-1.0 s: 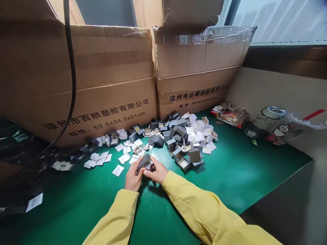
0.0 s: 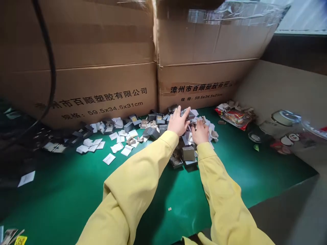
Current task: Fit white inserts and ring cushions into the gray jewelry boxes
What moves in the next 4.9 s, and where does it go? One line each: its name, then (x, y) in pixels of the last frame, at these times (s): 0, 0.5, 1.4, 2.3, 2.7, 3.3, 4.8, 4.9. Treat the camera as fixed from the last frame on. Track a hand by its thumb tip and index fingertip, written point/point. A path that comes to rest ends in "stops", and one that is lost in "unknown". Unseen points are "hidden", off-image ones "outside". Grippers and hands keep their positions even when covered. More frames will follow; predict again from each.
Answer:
white ring cushion: hidden hidden hidden (101, 183) (101, 183) (101, 183) (120, 161) (124, 160)
left hand: (188, 122)/(189, 109) (147, 149)/(146, 137) (92, 150)/(95, 147) (101, 160)/(103, 158) (113, 163)/(114, 160) (105, 163)/(93, 154) (101, 155)/(94, 147) (106, 153)/(97, 144)
right hand: (193, 127)/(196, 121) (173, 137)/(171, 130) (134, 162)/(130, 158) (134, 161)/(131, 158) (127, 175)/(131, 167) (130, 153)/(132, 151) (128, 155)/(131, 156) (133, 152)/(136, 152)

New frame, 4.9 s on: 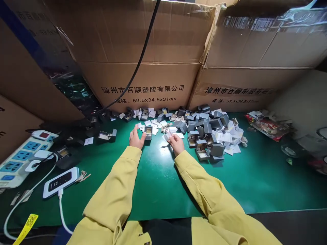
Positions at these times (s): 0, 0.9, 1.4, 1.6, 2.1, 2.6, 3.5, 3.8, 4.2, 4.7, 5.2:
open gray jewelry box: (148, 135) (151, 140) (155, 142) (155, 141) (158, 142) stops
white ring cushion: (168, 137) (164, 138) (161, 141) (160, 140) (158, 143) (157, 143) (156, 142) (157, 145) (158, 145) hidden hidden
left hand: (145, 132)/(138, 123) (151, 145)/(148, 134) (155, 151)/(151, 131) (156, 151)/(151, 130) (158, 152)/(152, 130) (158, 152)/(152, 130) (160, 152)/(154, 131) (160, 153)/(156, 132) (160, 153)/(158, 133) stops
right hand: (168, 135)/(168, 136) (169, 137)/(169, 137) (164, 142)/(164, 142) (164, 141)/(164, 140) (160, 142)/(160, 143) (159, 143)/(160, 143) (161, 142)/(158, 141) (159, 143)/(157, 142) (159, 143)/(159, 143) stops

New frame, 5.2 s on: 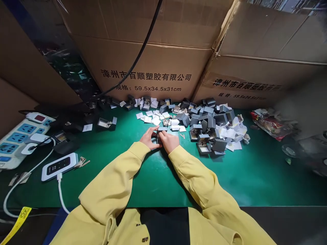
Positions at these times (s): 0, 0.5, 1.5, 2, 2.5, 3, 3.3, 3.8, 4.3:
open gray jewelry box: (159, 136) (160, 134) (160, 132) (159, 132) (156, 131) (152, 120) (153, 118) (155, 121) (156, 123)
white ring cushion: hidden hidden hidden hidden (155, 134) (152, 123) (153, 120) (155, 124) (155, 125)
left hand: (161, 146)/(160, 127) (161, 144)/(159, 126) (161, 142)/(160, 123) (160, 141)/(160, 123) (158, 140)/(155, 120) (155, 128)/(149, 111) (155, 126)/(150, 109) (156, 128)/(151, 113) (157, 130)/(152, 115)
right hand: (162, 137)/(161, 137) (162, 136)/(161, 137) (161, 133)/(161, 135) (160, 133)/(160, 135) (156, 132)/(156, 132) (161, 119)/(161, 118) (160, 120)/(164, 119) (170, 114)/(167, 117) (172, 122)/(171, 123)

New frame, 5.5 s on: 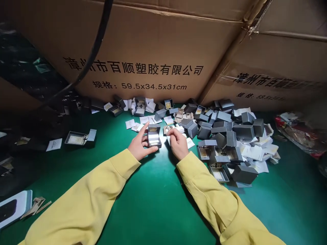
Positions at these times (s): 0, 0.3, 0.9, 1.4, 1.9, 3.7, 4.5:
white lid insert: hidden hidden hidden hidden hidden (169, 134) (162, 135)
right hand: (172, 136)/(166, 135) (158, 143)/(154, 137) (155, 144)/(154, 137) (152, 146)/(153, 135) (151, 150)/(155, 136) (170, 136)/(168, 123) (165, 136)/(163, 133)

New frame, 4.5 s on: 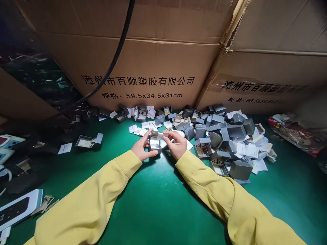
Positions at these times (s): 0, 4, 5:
open gray jewelry box: (155, 142) (144, 135) (158, 141)
white ring cushion: (154, 144) (145, 140) (159, 144)
white lid insert: (161, 136) (143, 132) (157, 137)
left hand: (158, 152)/(152, 129) (150, 145)/(136, 127) (159, 148)/(148, 131)

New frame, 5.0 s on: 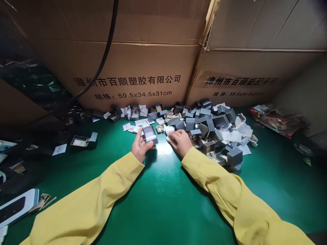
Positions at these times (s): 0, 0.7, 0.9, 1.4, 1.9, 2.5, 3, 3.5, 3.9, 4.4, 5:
white lid insert: (149, 132) (154, 134) (155, 135) (156, 135) (154, 134) (151, 133) hidden hidden hidden hidden hidden
white ring cushion: (170, 130) (168, 140) (167, 139) (165, 141) (168, 133) (166, 131) (161, 129) (157, 133) (157, 135) stops
left hand: (151, 141)/(141, 127) (146, 139)/(152, 130) (144, 137)/(154, 133) (145, 137)/(156, 133) (160, 148)/(149, 126) (149, 146)/(143, 120) (152, 144)/(153, 126) stops
right hand: (169, 140)/(168, 137) (167, 145)/(164, 135) (166, 145)/(163, 135) (164, 147)/(162, 136) (170, 139)/(169, 132) (167, 139)/(166, 131) (163, 137)/(162, 127) (160, 141)/(158, 135) (160, 142)/(158, 135) (159, 142)/(158, 136) (163, 145)/(159, 139)

